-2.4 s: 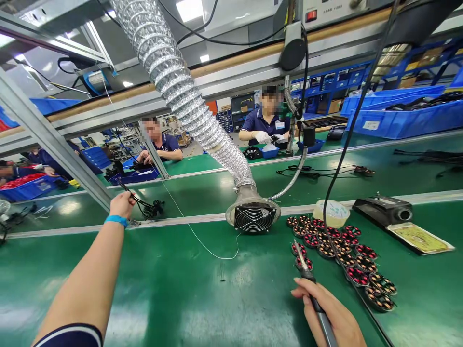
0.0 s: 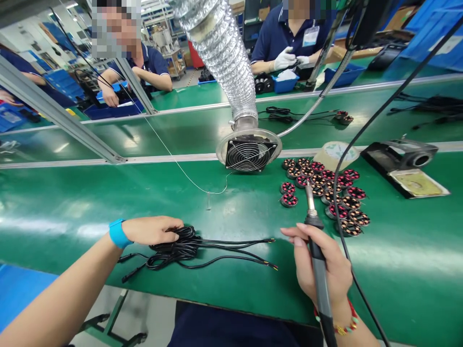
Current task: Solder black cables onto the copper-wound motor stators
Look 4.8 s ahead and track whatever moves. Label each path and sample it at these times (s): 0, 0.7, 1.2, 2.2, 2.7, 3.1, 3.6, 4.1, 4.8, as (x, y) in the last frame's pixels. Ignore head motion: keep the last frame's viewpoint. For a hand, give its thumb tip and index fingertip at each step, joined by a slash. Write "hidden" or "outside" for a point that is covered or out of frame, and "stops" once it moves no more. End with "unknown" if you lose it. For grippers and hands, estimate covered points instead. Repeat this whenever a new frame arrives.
soldering iron: (315, 236) (316, 235) (313, 232) (314, 233) (317, 234) (321, 236) (318, 236) (319, 235) (329, 227)
bundled black cable: (182, 234) (186, 230) (187, 219) (185, 219) (185, 219) (180, 217) (188, 206) (173, 221) (168, 215)
bundled black cable: (181, 239) (186, 233) (187, 221) (185, 222) (185, 222) (180, 221) (190, 221) (176, 230) (167, 229)
bundled black cable: (177, 250) (189, 249) (189, 249) (187, 241) (174, 247) (181, 248) (188, 249) stops
bundled black cable: (163, 259) (170, 258) (170, 258) (180, 253) (166, 256) (171, 259) (176, 263) stops
thin silver solder wire: (181, 169) (181, 169) (181, 169) (181, 169) (181, 169) (181, 169) (181, 169) (181, 169) (203, 175)
left hand: (177, 236)/(177, 239) (180, 233)/(185, 235) (182, 222)/(191, 215) (176, 258)/(184, 236) (215, 275)/(222, 265) (214, 237)/(221, 227) (189, 210)/(193, 207) (176, 228)/(187, 219) (237, 207)/(236, 210)
right hand: (295, 237)/(293, 225) (296, 237)/(293, 224) (294, 236)/(292, 222) (294, 238)/(293, 225) (296, 238)/(294, 225) (301, 237)/(301, 225) (299, 241)/(297, 227) (300, 240)/(298, 226) (310, 220)/(301, 204)

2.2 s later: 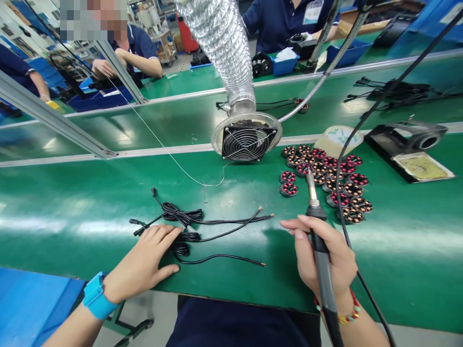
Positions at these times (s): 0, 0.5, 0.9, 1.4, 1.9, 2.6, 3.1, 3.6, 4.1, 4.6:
soldering iron: (318, 224) (321, 225) (326, 226) (322, 227) (323, 226) (332, 217) (273, 206) (269, 205) (264, 207) (271, 204)
bundled black cable: (181, 214) (181, 214) (175, 211) (184, 200) (170, 216) (163, 210) stops
bundled black cable: (181, 217) (181, 217) (176, 216) (187, 215) (172, 225) (163, 224) (157, 224) stops
bundled black cable: (182, 237) (169, 244) (176, 244) (185, 245) stops
bundled black cable: (176, 250) (161, 254) (166, 257) (172, 260) stops
copper-wound motor stator: (289, 190) (289, 190) (289, 190) (289, 190) (289, 190) (289, 190) (264, 199) (259, 203) (255, 209) (259, 204)
thin silver solder wire: (179, 166) (179, 166) (179, 166) (179, 166) (179, 166) (202, 167) (192, 180) (198, 181) (193, 181) (202, 179)
left hand: (174, 254)/(181, 231) (214, 268)/(221, 259) (212, 231)/(219, 220) (185, 204)/(189, 201) (172, 223)/(183, 214) (235, 199)/(234, 202) (238, 201)/(240, 204) (254, 196)/(247, 204) (249, 189)/(242, 197) (251, 200)/(245, 207)
right hand: (296, 230)/(295, 216) (298, 229)/(297, 217) (304, 229)/(304, 216) (302, 232)/(300, 219) (302, 231)/(301, 217) (313, 210)/(303, 194) (278, 207)/(259, 192) (262, 210)/(254, 193) (254, 213)/(248, 199) (256, 210)/(255, 192)

